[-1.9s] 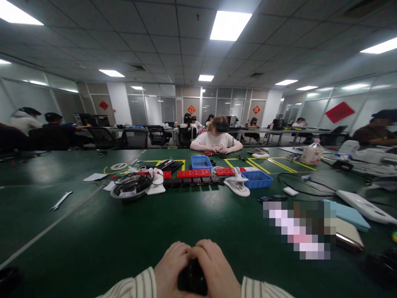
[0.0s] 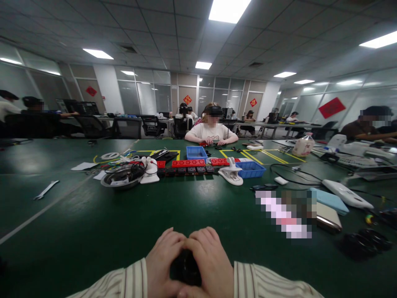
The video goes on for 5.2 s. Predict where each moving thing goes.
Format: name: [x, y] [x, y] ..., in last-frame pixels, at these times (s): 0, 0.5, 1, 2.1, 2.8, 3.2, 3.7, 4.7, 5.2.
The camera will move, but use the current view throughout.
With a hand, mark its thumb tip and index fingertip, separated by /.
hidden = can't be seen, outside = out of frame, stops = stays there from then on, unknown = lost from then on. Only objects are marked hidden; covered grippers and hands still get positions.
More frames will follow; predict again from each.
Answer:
black round plastic threaded fitting: [185, 268] [176, 271] [187, 267] [187, 266] [189, 278] [188, 268] [189, 281] [188, 280] [187, 276]
left hand: [196, 291]/[192, 255] [186, 282]/[192, 261] [191, 290]/[192, 258] [191, 289]/[195, 257] outside/[197, 243] [188, 286]/[192, 257] outside/[197, 248] outside/[196, 251] [187, 294]/[193, 271]
right hand: outside/[179, 253] [171, 295]/[179, 295] [171, 285]/[184, 254] [174, 280]/[182, 259] outside/[175, 268] [181, 275]/[183, 261] outside/[173, 275] outside/[176, 272] [186, 285]/[179, 274]

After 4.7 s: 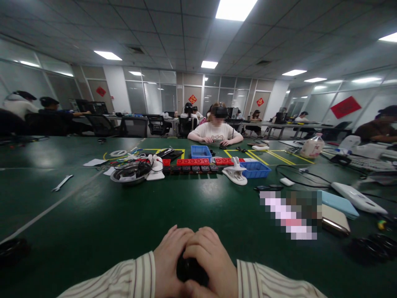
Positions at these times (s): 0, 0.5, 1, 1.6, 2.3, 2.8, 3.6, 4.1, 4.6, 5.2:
black round plastic threaded fitting: [192, 271] [190, 268] [192, 269] [186, 272] [192, 266] [187, 274] [181, 261] [192, 260] [189, 265] [190, 261]
left hand: [196, 294]/[200, 245] [190, 285]/[196, 264] [197, 294]/[200, 246] [192, 289]/[196, 261] [195, 296]/[197, 262] [195, 297]/[201, 244] [196, 288]/[197, 256] [196, 295]/[196, 253] [190, 277]/[195, 253] [196, 286]/[195, 250]
right hand: [185, 291]/[180, 262] [189, 275]/[184, 265] [190, 287]/[182, 257] [193, 276]/[185, 279] [183, 280]/[186, 263] [192, 285]/[178, 278] [179, 283]/[179, 282] [184, 271]/[191, 243] [193, 280]/[181, 265] [176, 279]/[187, 251]

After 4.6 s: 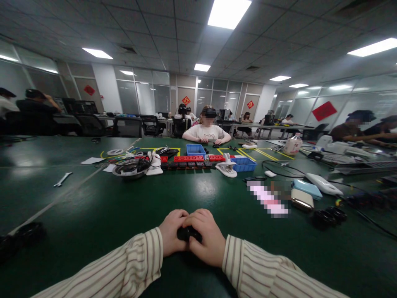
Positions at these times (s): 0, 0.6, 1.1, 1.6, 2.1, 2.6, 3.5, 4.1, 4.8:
black round plastic threaded fitting: [189, 234] [190, 232] [188, 239] [190, 228] [191, 229] [189, 231] [191, 226] [190, 235] [188, 231]
left hand: [190, 246]/[193, 228] [195, 250]/[193, 227] [192, 254]/[196, 225] [195, 240]/[192, 227] [195, 244]/[193, 225] [190, 244]/[192, 222] [195, 246]/[193, 212] [191, 249]/[197, 225] [193, 243]/[193, 227]
right hand: [193, 241]/[183, 232] [180, 239]/[187, 225] [187, 239]/[180, 235] [195, 227]/[189, 222] [189, 230]/[188, 218] [190, 236]/[183, 222] [190, 226]/[185, 209] [185, 240]/[184, 227] [188, 232]/[186, 224]

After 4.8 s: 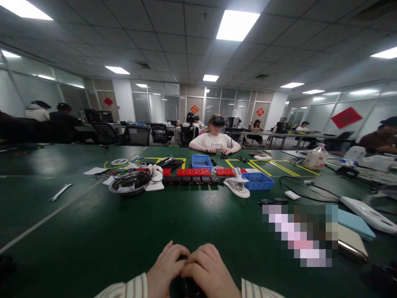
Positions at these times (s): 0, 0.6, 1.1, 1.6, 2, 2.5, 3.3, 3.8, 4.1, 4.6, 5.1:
black round plastic threaded fitting: [185, 287] [188, 285] [188, 290] [187, 293] [188, 288] [185, 289] [192, 288] [191, 291] [190, 286] [182, 297] [191, 290]
left hand: outside/[193, 274] outside/[195, 273] outside/[198, 263] outside/[195, 289] outside/[199, 266] outside/[193, 278] outside/[193, 277] outside/[197, 266] outside/[195, 278] outside/[200, 275] outside/[197, 279]
right hand: outside/[182, 277] outside/[190, 271] outside/[179, 274] outside/[182, 288] outside/[181, 273] outside/[180, 287] outside/[191, 278] outside/[183, 274] outside/[192, 273] outside outside/[183, 279]

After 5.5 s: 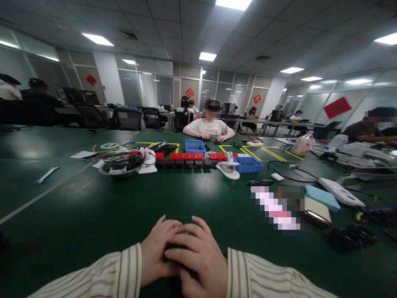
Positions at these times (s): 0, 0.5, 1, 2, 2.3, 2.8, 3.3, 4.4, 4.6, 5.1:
black round plastic threaded fitting: [176, 258] [180, 250] [178, 260] [170, 257] [182, 248] [170, 256] [181, 249] [178, 255] [175, 260] [179, 253]
left hand: [184, 269]/[189, 236] [185, 269]/[185, 244] [183, 276]/[189, 236] [184, 272]/[188, 238] [182, 274]/[189, 233] [183, 271]/[188, 245] [185, 271]/[186, 245] [178, 270]/[186, 247] [176, 267]/[187, 246] [186, 271]/[190, 237]
right hand: [179, 273]/[164, 259] [168, 263]/[177, 242] [171, 268]/[166, 254] [174, 266]/[168, 261] [179, 253]/[182, 230] [171, 260]/[172, 265] [165, 267]/[181, 241] [169, 267]/[178, 248] [176, 271]/[173, 260] [159, 271]/[178, 240]

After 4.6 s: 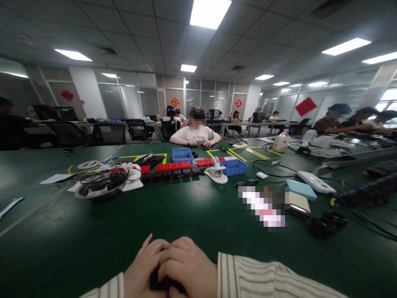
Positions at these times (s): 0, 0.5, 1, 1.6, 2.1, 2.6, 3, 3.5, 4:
black round plastic threaded fitting: [164, 283] [169, 273] [166, 281] [169, 277] [171, 273] [157, 281] [171, 272] [158, 280] [172, 267]
left hand: [167, 290]/[177, 264] [177, 293]/[180, 253] [175, 295]/[178, 250] [174, 283]/[181, 257] outside/[181, 251] [171, 292]/[180, 256] [171, 291]/[178, 251] [171, 288]/[181, 260] outside/[178, 251]
right hand: [165, 295]/[161, 283] outside/[167, 259] [159, 286]/[153, 273] [156, 287]/[156, 279] [158, 288]/[163, 255] outside/[160, 290] [160, 292]/[163, 255] [165, 293]/[161, 286] [157, 285]/[167, 251]

